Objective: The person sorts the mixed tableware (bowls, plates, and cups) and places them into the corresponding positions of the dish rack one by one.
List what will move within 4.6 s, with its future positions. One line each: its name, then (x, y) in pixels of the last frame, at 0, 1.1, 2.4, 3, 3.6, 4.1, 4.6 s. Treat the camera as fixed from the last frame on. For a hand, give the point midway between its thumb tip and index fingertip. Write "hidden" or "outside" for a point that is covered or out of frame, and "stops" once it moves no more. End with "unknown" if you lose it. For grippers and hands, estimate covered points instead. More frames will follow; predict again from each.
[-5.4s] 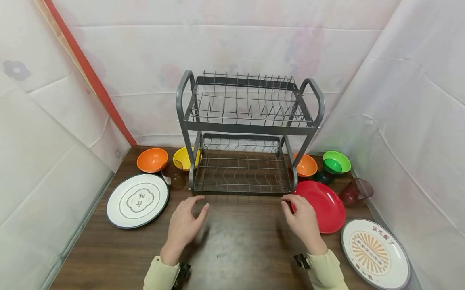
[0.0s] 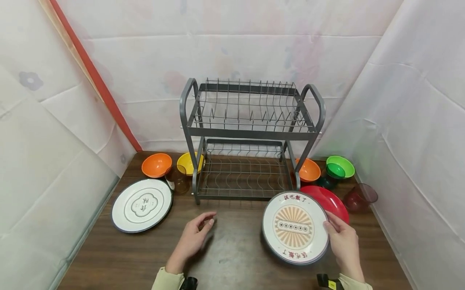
white plate with orange sunburst pattern: (295, 227) (251, 226) (238, 227) (232, 217) (221, 196) (221, 177) (215, 153)
left hand: (208, 218) (218, 216) (210, 209) (206, 203) (188, 183) (183, 164) (174, 142)
right hand: (321, 218) (274, 210) (262, 218) (260, 224) (265, 227) (272, 227) (274, 230)

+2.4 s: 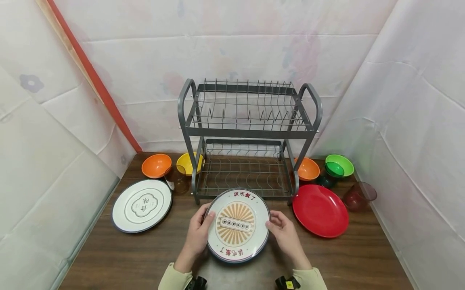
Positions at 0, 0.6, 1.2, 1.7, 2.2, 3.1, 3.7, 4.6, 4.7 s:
white plate with orange sunburst pattern: (237, 226) (231, 216) (220, 195) (219, 176) (213, 152) (189, 100) (182, 75) (188, 66) (190, 70)
left hand: (209, 209) (205, 203) (186, 182) (181, 163) (171, 142) (147, 97) (143, 81) (166, 71) (170, 73)
right hand: (261, 217) (259, 222) (264, 226) (271, 226) (273, 228) (268, 227) (258, 230) stops

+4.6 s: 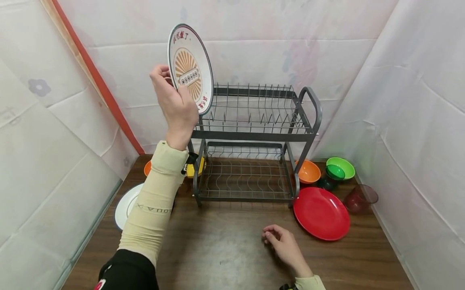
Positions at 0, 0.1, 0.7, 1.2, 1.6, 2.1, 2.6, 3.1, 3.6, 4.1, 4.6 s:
white plate with orange sunburst pattern: (190, 71) (192, 74) (199, 80) stops
left hand: (169, 76) (172, 77) (180, 82) (183, 82) (182, 83) (182, 85) (186, 93) (174, 128) (154, 181) (148, 207) (154, 219)
right hand: (258, 233) (258, 233) (259, 235) (259, 235) (259, 235) (262, 235) (264, 237) (268, 237) (273, 235) stops

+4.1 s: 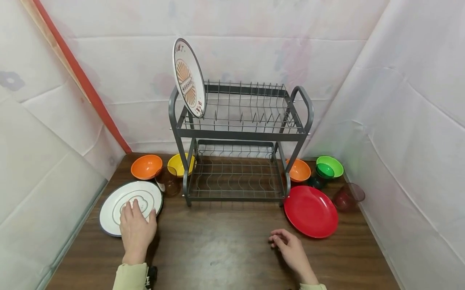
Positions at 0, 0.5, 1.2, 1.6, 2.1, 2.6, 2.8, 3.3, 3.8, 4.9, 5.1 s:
white plate with black flower outline: (131, 207) (131, 207) (132, 213) (131, 214) (132, 212) (139, 215) (144, 219) (170, 226) (202, 233) (238, 240) (240, 238)
left hand: (135, 208) (142, 220) (139, 230) (136, 230) (130, 225) (130, 228) (134, 232) (150, 244) (183, 248) (228, 265) (227, 264)
right hand: (266, 236) (264, 237) (261, 239) (251, 244) (250, 243) (262, 235) (264, 234) (262, 234) (259, 234) (253, 236) (257, 233)

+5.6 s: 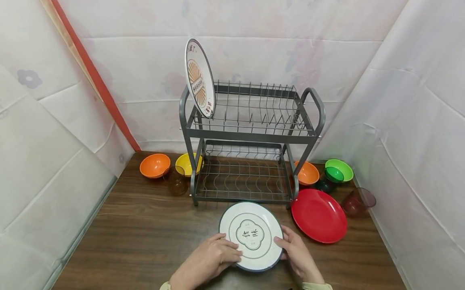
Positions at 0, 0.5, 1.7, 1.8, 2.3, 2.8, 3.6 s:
white plate with black flower outline: (251, 236) (254, 234) (275, 213) (277, 207) (280, 188) (284, 172) hidden
left hand: (233, 265) (231, 261) (208, 239) (205, 235) (190, 223) (191, 225) unknown
right hand: (269, 232) (273, 230) (296, 209) (299, 204) (305, 184) (314, 162) unknown

